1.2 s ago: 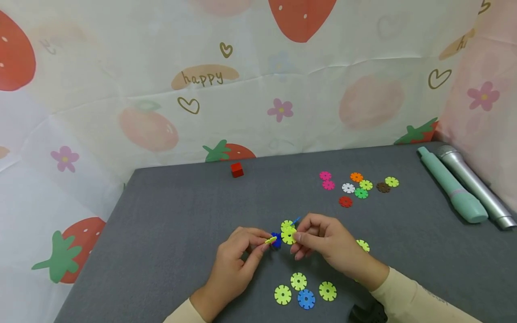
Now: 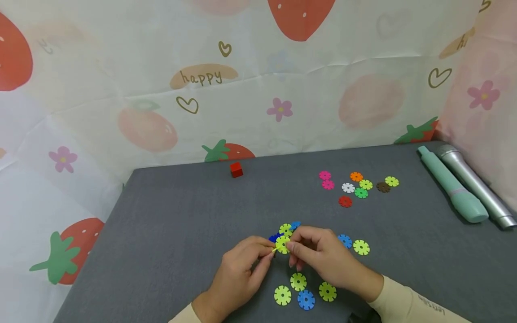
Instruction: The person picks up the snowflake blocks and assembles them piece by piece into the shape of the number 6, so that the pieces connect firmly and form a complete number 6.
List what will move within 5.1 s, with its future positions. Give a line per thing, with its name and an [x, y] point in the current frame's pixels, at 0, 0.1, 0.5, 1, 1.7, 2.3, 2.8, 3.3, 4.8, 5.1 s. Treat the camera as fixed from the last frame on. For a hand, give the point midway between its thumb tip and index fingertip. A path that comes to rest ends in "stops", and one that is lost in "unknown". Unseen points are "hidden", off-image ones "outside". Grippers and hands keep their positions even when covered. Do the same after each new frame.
multicolored snowflake block chain: [276, 237] [276, 237] [271, 231] [267, 229] [267, 227] [267, 227] [268, 227] [268, 230] [267, 240] [266, 239]
yellow-green snowflake block: [283, 244] [282, 243] [259, 228] [242, 220] [240, 220] [240, 220] [243, 222] [249, 224] [254, 232] [253, 231]
yellow-green snowflake block: [298, 282] [298, 282] [298, 282] [298, 282] [298, 282] [302, 279] [291, 263] [287, 242] [256, 226] [255, 225]
left hand: [270, 247] [269, 246] [251, 224] [245, 216] [243, 217] [243, 217] [246, 218] [251, 222] [256, 228] [255, 226]
right hand: [283, 244] [283, 242] [292, 227] [288, 234] [289, 270] [293, 270] [285, 256] [285, 238] [256, 222] [255, 221]

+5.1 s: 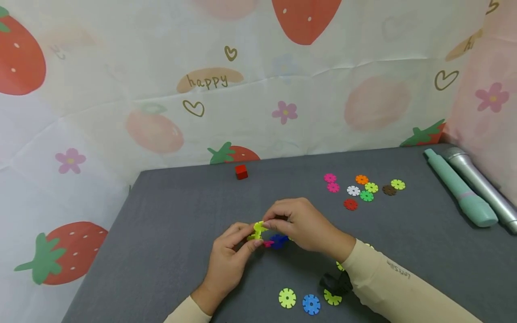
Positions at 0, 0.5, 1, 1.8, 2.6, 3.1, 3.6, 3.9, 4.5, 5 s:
yellow-green snowflake block: [258, 232] [258, 233] [252, 229] [247, 233] [249, 230] [251, 230] [251, 230] [251, 230] [254, 232] [255, 233]
yellow-green snowflake block: [260, 226] [260, 228] [252, 222] [242, 226] [245, 222] [247, 222] [247, 223] [249, 223] [252, 225] [254, 225]
light blue snowflake block: [349, 243] [349, 243] [349, 243] [349, 243] [349, 243] [350, 243] [345, 240] [336, 241] [295, 231] [269, 218]
left hand: [259, 228] [259, 228] [255, 222] [248, 218] [245, 218] [247, 219] [248, 219] [247, 220] [250, 222] [251, 223]
right hand: [260, 222] [259, 224] [264, 212] [322, 206] [334, 235] [338, 237] [336, 234] [330, 238] [296, 230] [272, 216]

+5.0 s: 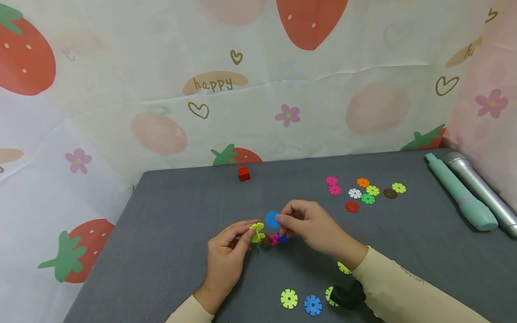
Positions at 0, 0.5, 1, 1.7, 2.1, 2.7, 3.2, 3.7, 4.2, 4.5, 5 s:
multicolored snowflake block chain: [275, 240] [273, 239] [273, 239] [270, 239] [272, 240] [274, 241] [275, 242] [277, 245] [276, 249] stops
yellow-green snowflake block: [258, 233] [258, 235] [257, 236] [257, 238] [257, 234] [259, 241] [259, 242] [263, 246] [261, 250] [263, 251] hidden
yellow-green snowflake block: [257, 226] [257, 227] [255, 228] [249, 227] [249, 228] [246, 230] [247, 233] [250, 234] [250, 236] [253, 240] [255, 241]
light blue snowflake block: [273, 219] [267, 220] [263, 221] [254, 220] [253, 223] [247, 222] [248, 224] [251, 225] [254, 228] [260, 233] [264, 236]
yellow-green snowflake block: [289, 299] [289, 299] [289, 299] [289, 299] [289, 299] [289, 299] [289, 300] [294, 289] [292, 262] [288, 239] [276, 227]
left hand: [254, 224] [254, 225] [252, 224] [249, 223] [249, 224] [247, 218] [251, 219] [254, 220] [256, 224] [261, 228] [264, 230]
right hand: [275, 217] [267, 219] [265, 220] [258, 223] [286, 234] [282, 273] [282, 292] [286, 282] [286, 256] [287, 238] [277, 227]

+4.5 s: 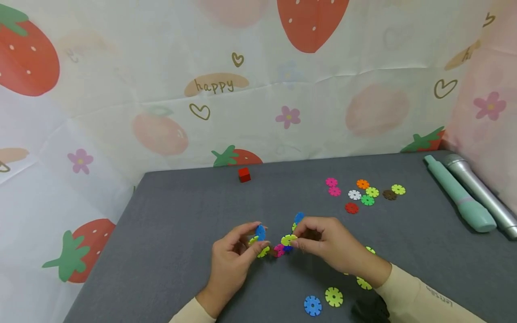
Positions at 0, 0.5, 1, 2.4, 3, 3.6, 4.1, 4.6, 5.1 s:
multicolored snowflake block chain: [276, 251] [276, 251] [276, 251] [275, 234] [276, 235] [272, 237] stops
yellow-green snowflake block: [263, 251] hidden hidden [262, 234] [261, 235] [257, 235] stops
yellow-green snowflake block: [254, 240] [255, 241] [255, 241] [251, 230] [256, 231] [251, 231] stops
light blue snowflake block: [260, 233] [264, 236] [264, 238] [250, 225] [248, 226] hidden hidden hidden hidden
yellow-green snowflake block: [288, 240] [276, 228] [272, 229] [248, 218] stops
yellow-green snowflake block: [345, 266] [345, 266] [345, 266] [345, 266] [345, 266] [345, 266] [350, 266] [352, 263] [360, 264]
left hand: [261, 229] [264, 230] [265, 231] [252, 220] [250, 220] [244, 215] stops
right hand: [287, 238] [278, 227] [273, 227] [296, 224] [324, 226] [331, 254] [335, 260] [338, 258] [344, 255]

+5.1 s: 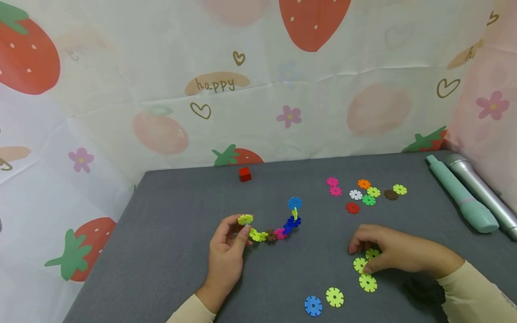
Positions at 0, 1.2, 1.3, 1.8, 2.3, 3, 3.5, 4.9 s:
yellow-green snowflake block: [246, 219] [248, 221] [248, 221] [249, 222] [252, 224] [253, 225] [254, 227] [243, 226]
yellow-green snowflake block: [361, 265] [333, 246] [327, 248] [301, 242] [273, 220] [267, 220] [265, 224] [249, 221]
right hand: [345, 255] [328, 244] [324, 245] [302, 238] [275, 219] [267, 218] [266, 221] [289, 208]

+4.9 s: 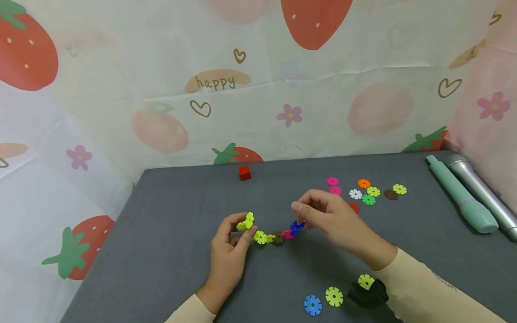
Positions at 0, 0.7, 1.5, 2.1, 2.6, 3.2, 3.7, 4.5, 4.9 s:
yellow-green snowflake block: [243, 225] [243, 226] hidden hidden [249, 230] [247, 229] [249, 230] stops
yellow-green snowflake block: [249, 220] [249, 220] [246, 224] [248, 224] [252, 225] [254, 223] [256, 226] stops
yellow-green snowflake block: hidden [375, 258] [374, 259] [376, 258] [354, 245] [299, 238] [270, 220] [264, 222] [264, 222]
right hand: [289, 207] [341, 218] [359, 245] [363, 248] [344, 237] [297, 233] [273, 221] [266, 221] [265, 222]

